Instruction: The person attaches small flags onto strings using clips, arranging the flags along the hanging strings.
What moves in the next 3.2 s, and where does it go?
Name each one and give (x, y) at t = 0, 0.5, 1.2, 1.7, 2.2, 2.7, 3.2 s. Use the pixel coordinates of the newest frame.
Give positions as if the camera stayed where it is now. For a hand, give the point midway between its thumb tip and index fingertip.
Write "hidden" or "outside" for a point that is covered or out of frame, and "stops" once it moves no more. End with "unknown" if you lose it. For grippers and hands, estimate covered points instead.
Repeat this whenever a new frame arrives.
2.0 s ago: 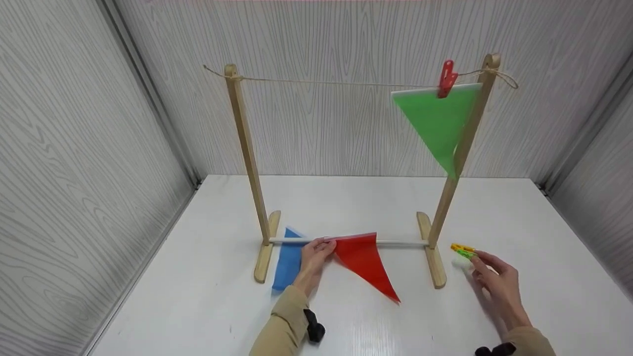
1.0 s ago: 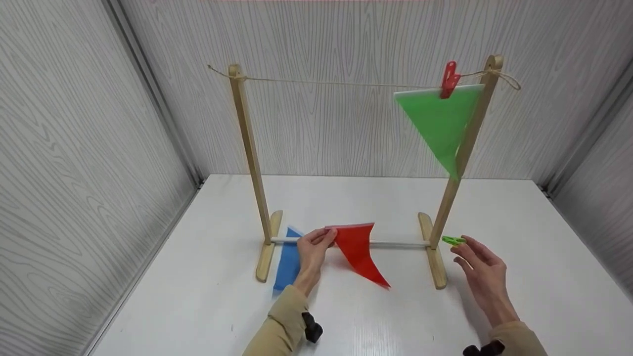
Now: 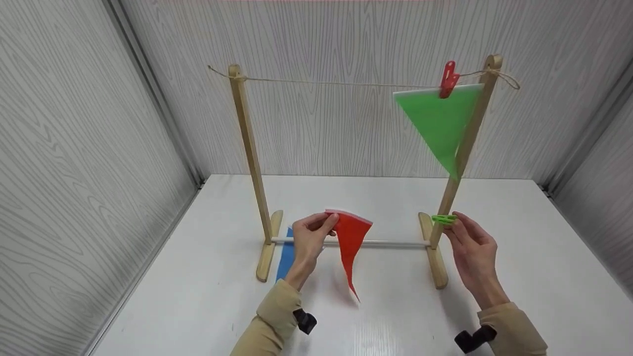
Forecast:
red triangular flag: (349, 235) (347, 227) (346, 213) (347, 201) (343, 191) (342, 184) (343, 175)
green clothespin: (444, 220) (438, 211) (429, 193) (425, 176) (416, 157) (413, 139) (404, 123)
left hand: (332, 209) (330, 203) (327, 190) (326, 180) (322, 169) (317, 158) (314, 148)
right hand: (448, 214) (444, 205) (435, 186) (430, 168) (422, 148) (419, 132) (411, 115)

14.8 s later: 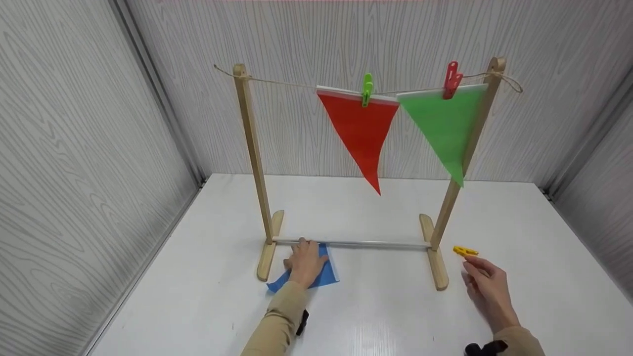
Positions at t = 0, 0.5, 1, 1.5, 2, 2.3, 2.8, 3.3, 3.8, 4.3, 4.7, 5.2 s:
left hand: (318, 247) (319, 248) (317, 252) (316, 249) (315, 245) (314, 242) (317, 242) (312, 239) (314, 240) (312, 238) stops
right hand: (460, 255) (460, 255) (461, 256) (461, 255) (460, 255) (460, 255) (470, 252) stops

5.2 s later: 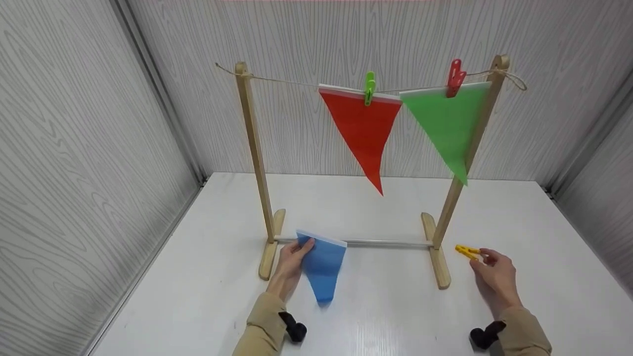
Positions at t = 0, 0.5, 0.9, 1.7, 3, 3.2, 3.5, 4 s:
blue triangular flag: (322, 263) (321, 264) (320, 264) (329, 258) (324, 251) (322, 248) (323, 241) (322, 232)
yellow clothespin: (468, 251) (467, 252) (468, 252) (467, 251) (472, 235) (474, 230) (475, 229) (471, 223)
left hand: (311, 234) (308, 232) (307, 232) (307, 234) (302, 229) (301, 226) (300, 220) (295, 208)
right hand: (472, 251) (472, 251) (472, 251) (471, 251) (473, 235) (476, 229) (481, 226) (479, 215)

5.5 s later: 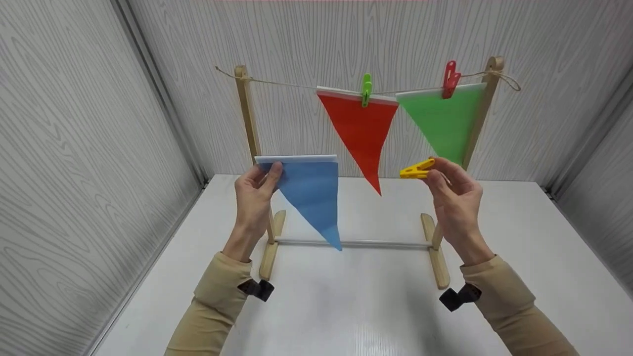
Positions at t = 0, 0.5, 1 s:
blue triangular flag: (311, 190) (300, 166) (293, 148)
yellow clothespin: (417, 170) (392, 140) (365, 112)
left hand: (279, 162) (267, 139) (259, 122)
right hand: (426, 162) (401, 130) (370, 101)

